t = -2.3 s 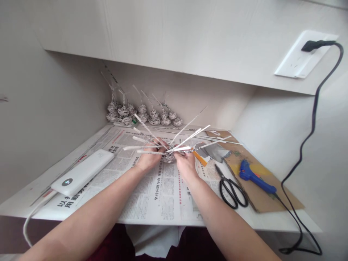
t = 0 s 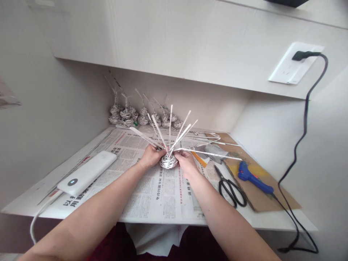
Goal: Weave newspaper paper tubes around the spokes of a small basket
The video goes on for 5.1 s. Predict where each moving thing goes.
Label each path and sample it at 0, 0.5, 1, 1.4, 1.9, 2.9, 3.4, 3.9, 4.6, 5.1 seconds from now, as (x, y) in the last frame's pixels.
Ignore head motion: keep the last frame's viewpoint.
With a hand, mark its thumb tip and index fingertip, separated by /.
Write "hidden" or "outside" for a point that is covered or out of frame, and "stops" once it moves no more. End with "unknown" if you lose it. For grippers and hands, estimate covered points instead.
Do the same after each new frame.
left hand: (168, 150)/(169, 150) (166, 151)/(166, 153) (170, 151)/(169, 151) (171, 152)/(170, 152) (171, 150)/(169, 149) (172, 157)/(173, 160) (171, 159)/(172, 159) (173, 160)/(172, 155) (167, 151)/(169, 151) (169, 153)/(171, 153)
right hand: (174, 152)/(173, 154) (173, 152)/(169, 148) (172, 154)/(171, 153) (172, 152)/(174, 153) (176, 146)/(178, 147) (177, 147)/(176, 150) stops

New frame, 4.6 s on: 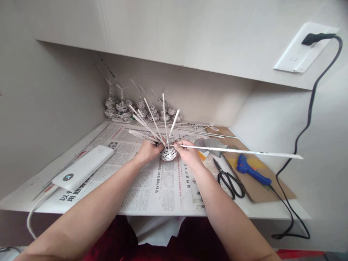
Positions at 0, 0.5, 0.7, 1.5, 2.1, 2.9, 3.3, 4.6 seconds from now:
small woven newspaper basket with paper-tube spokes: (169, 153) (171, 155) (171, 155) (170, 154) (166, 156) (167, 158) (168, 157) (167, 161)
left hand: (166, 145)/(168, 145) (167, 147)/(170, 147) (168, 148)/(171, 149) (165, 147)/(168, 142) (163, 146)/(165, 144) (164, 147)/(166, 145) (166, 148)/(168, 145) (166, 150)/(172, 152)

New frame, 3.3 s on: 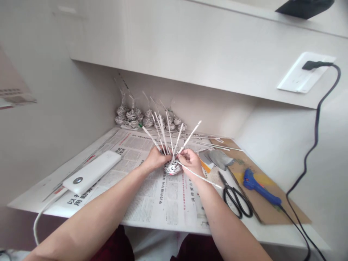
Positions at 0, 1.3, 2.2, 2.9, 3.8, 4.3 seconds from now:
small woven newspaper basket with paper-tube spokes: (173, 167) (172, 171) (176, 171) (177, 171) (173, 162) (171, 158)
left hand: (172, 157)/(173, 154) (172, 160)/(178, 162) (174, 161)/(179, 161) (176, 160)/(179, 157) (172, 153)/(170, 152) (170, 150)/(167, 149)

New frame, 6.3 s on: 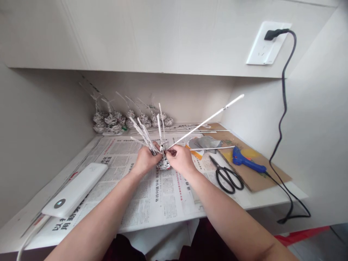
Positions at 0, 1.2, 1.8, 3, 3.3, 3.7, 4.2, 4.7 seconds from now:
small woven newspaper basket with paper-tube spokes: (164, 162) (166, 165) (167, 166) (167, 167) (165, 165) (163, 164) (162, 164) (155, 157)
left hand: (160, 154)/(161, 152) (167, 158)/(165, 156) (169, 158)/(165, 151) (170, 160)/(166, 158) (167, 156)/(163, 156) (166, 155)/(161, 155) (165, 154)/(163, 152) (154, 147)/(154, 147)
right hand: (167, 152)/(166, 153) (167, 150)/(169, 151) (166, 150)/(167, 152) (168, 148)/(171, 154) (167, 147)/(172, 154) (165, 150)/(168, 154) (166, 148)/(167, 146) (164, 150)/(165, 157)

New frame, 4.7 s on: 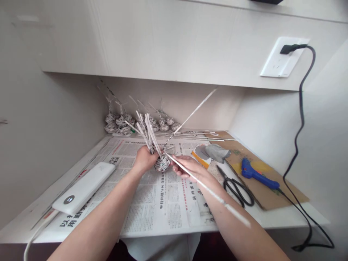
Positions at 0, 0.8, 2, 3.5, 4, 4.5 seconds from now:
small woven newspaper basket with paper-tube spokes: (162, 162) (167, 168) (170, 172) (171, 170) stops
left hand: (162, 152)/(161, 152) (167, 156)/(168, 155) (172, 168)/(172, 162) (172, 166)/(170, 151) (172, 164)/(169, 157) (172, 165)/(170, 158)
right hand: (172, 156)/(172, 162) (170, 157)/(170, 159) (184, 149)/(186, 147) (174, 158)/(174, 155) (173, 156)/(174, 157) (171, 158)/(173, 159)

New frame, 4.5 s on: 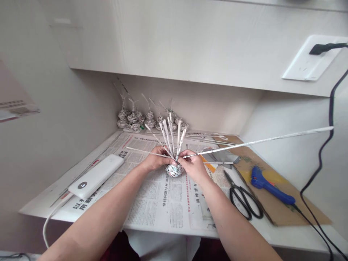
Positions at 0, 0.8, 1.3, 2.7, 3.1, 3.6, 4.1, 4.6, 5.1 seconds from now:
small woven newspaper basket with paper-tube spokes: (174, 168) (175, 162) (178, 156) (177, 165) (175, 163) (175, 164) stops
left hand: (178, 165)/(176, 157) (174, 158)/(172, 151) (177, 157)/(172, 153) (176, 163)/(170, 158) (176, 159)/(169, 155) (178, 162)/(173, 158) (177, 164)/(172, 159) (178, 163)/(171, 158) (179, 164)/(173, 160)
right hand: (178, 158)/(180, 158) (183, 154)/(181, 152) (190, 154)/(187, 152) (181, 154)/(181, 154) (184, 149)/(184, 155) (182, 155)/(179, 154) (179, 158)/(176, 155) (184, 156)/(182, 156) (183, 156)/(182, 157)

